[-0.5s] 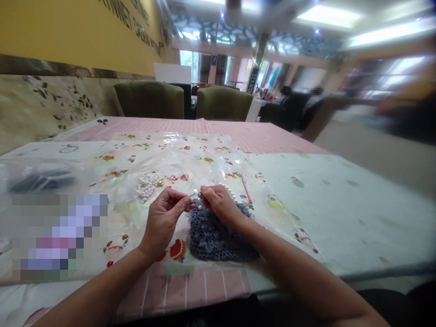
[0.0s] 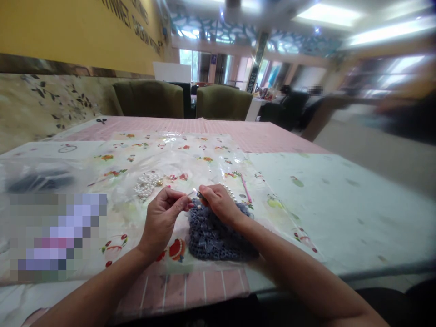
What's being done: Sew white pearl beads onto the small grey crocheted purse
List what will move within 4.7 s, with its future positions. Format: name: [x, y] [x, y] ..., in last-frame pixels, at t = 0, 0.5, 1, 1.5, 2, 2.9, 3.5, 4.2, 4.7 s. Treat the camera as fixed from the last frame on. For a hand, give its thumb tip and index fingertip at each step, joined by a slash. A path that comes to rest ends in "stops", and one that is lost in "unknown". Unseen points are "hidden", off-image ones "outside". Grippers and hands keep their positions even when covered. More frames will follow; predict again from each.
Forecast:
green lighter: [202, 197] [202, 197] [204, 192] [259, 176] [259, 183] stops
short clear glue stick: [191, 195] [191, 195] [190, 195] [196, 206] [199, 210] [179, 191] [196, 198] [194, 198] [192, 195]
left hand: [189, 197]/[185, 199] [189, 197]/[185, 199] [188, 196]/[185, 199] [197, 205]/[193, 209] [198, 210]/[192, 213] [181, 191]/[176, 195] [195, 200]/[191, 203] [193, 199]/[189, 203] [191, 197]/[187, 200]
right hand: [199, 186]/[207, 205] [200, 186]/[209, 204] [203, 178]/[211, 200] [259, 175]/[261, 176] [176, 188]/[172, 189] [178, 177]/[177, 178] [200, 190]/[203, 194] [198, 192]/[201, 196] [194, 192]/[199, 199]

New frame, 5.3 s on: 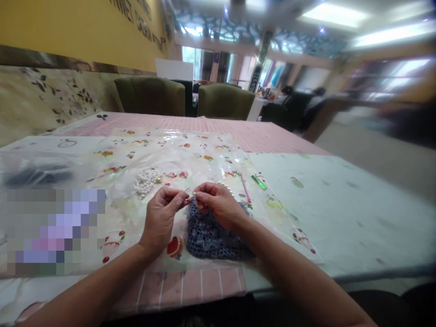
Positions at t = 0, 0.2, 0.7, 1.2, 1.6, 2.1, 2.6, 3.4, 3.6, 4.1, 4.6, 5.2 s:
short clear glue stick: [189, 196] [183, 190] [182, 186] [182, 186] [182, 187] [182, 187] stops
white pearl bead: [194, 193] [200, 191] hidden hidden hidden hidden hidden hidden hidden hidden hidden [217, 201]
left hand: [186, 192]/[181, 196] [181, 188]/[174, 192] [181, 188]/[173, 190] [180, 189]/[174, 191] [181, 189]/[175, 191] [180, 190]/[176, 191] stops
right hand: [193, 194]/[196, 196] [200, 191]/[203, 193] [232, 196]/[231, 201] [224, 202]/[224, 207] [221, 204]/[221, 208] [222, 203]/[221, 206] [220, 200]/[221, 205] [220, 203]/[220, 205] [219, 201]/[217, 203] [216, 203]/[215, 204] [217, 202]/[218, 204] [220, 203]/[218, 203]

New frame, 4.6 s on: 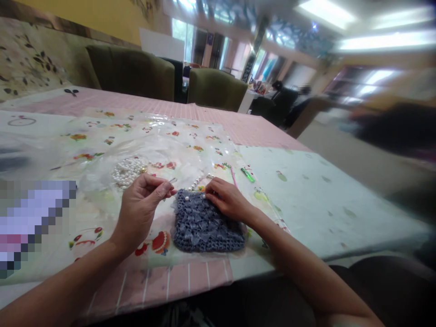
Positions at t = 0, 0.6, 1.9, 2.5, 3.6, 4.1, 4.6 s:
green lighter: [248, 175] [248, 175] [248, 175] [248, 175] [248, 175] [245, 163] [201, 166]
short clear glue stick: [172, 181] [173, 181] [157, 171] [140, 163] [162, 173] stops
left hand: [170, 184]/[165, 185] [170, 185]/[165, 185] [156, 173]/[148, 176] [140, 163]/[134, 168] [161, 174]/[152, 175] [163, 175]/[154, 178] [163, 178]/[156, 180]
right hand: [207, 195]/[207, 197] [209, 196]/[207, 196] [238, 169]/[243, 184] [164, 165]/[162, 165] [272, 169]/[270, 172] [243, 166]/[243, 170] [200, 151]/[195, 170]

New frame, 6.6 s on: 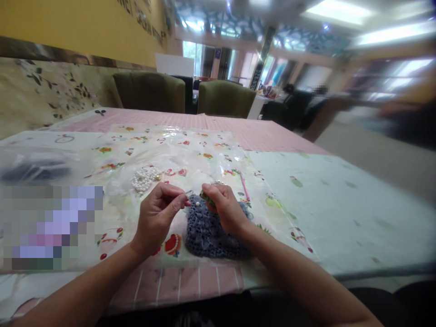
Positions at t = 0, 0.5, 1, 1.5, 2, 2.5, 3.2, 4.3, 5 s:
green lighter: [206, 198] [206, 197] [205, 197] [207, 195] [258, 171] [265, 181] stops
white pearl bead: hidden hidden hidden hidden hidden hidden [220, 179] [199, 196] [204, 191]
right hand: [202, 184]/[216, 204] [204, 189]/[218, 204] [204, 188]/[218, 203] [204, 188]/[218, 203] [255, 165]/[255, 177] [268, 178]/[264, 183] [222, 175]/[223, 179] [200, 197]/[201, 199] [205, 191]/[206, 193]

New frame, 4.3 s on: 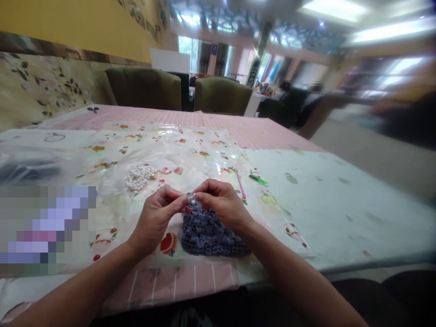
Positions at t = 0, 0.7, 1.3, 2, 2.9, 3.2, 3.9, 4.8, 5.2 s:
green lighter: [258, 180] [258, 180] [258, 180] [258, 180] [258, 180] [258, 180] [258, 180] [256, 176] [252, 164]
short clear glue stick: [189, 195] [187, 194] [184, 190] [186, 192] [187, 193] [186, 192] [156, 173] [161, 172] [166, 178]
white pearl bead: [194, 194] [199, 189] [231, 183] [233, 201] stops
left hand: [187, 198]/[182, 200] [186, 197]/[181, 200] [182, 193]/[176, 195] [183, 194]/[177, 195] [185, 195]/[179, 196] [184, 195]/[177, 195] [157, 173]/[148, 176] [163, 175]/[154, 178] [167, 178]/[159, 182]
right hand: [194, 196]/[196, 198] [200, 189]/[201, 191] [232, 183]/[232, 186] [235, 201]/[234, 204] [236, 201]/[235, 204] [238, 202]/[235, 205] [236, 185]/[233, 190] [257, 179]/[258, 178] [247, 166]/[249, 166]

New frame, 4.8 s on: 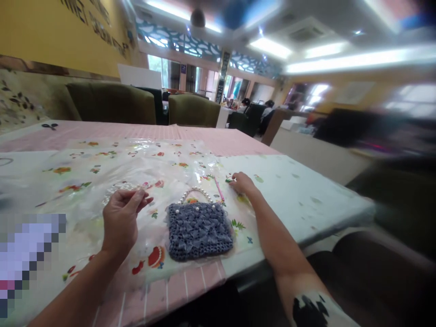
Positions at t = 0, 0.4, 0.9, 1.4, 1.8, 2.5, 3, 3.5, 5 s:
green lighter: [231, 181] [226, 170] [191, 180] [187, 194] [181, 201] [180, 202] [180, 201] [225, 174] [224, 185]
short clear glue stick: [144, 187] [150, 192] [154, 193] [163, 200] [168, 203] [170, 203] [170, 202] [151, 194] [155, 193]
left hand: [146, 190]/[138, 194] [151, 192]/[143, 197] [152, 196]/[147, 200] [161, 203]/[157, 205] [168, 206]/[162, 208] [168, 207]/[163, 208] [168, 207]/[163, 209] [154, 195]/[146, 196] [155, 195]/[150, 198]
right hand: [232, 183]/[233, 182] [222, 173]/[223, 172] [189, 166]/[185, 183] [182, 176]/[184, 204] [177, 190]/[185, 211] [177, 192]/[184, 213] [177, 192]/[184, 213] [224, 175]/[224, 176] [166, 188]/[168, 188]

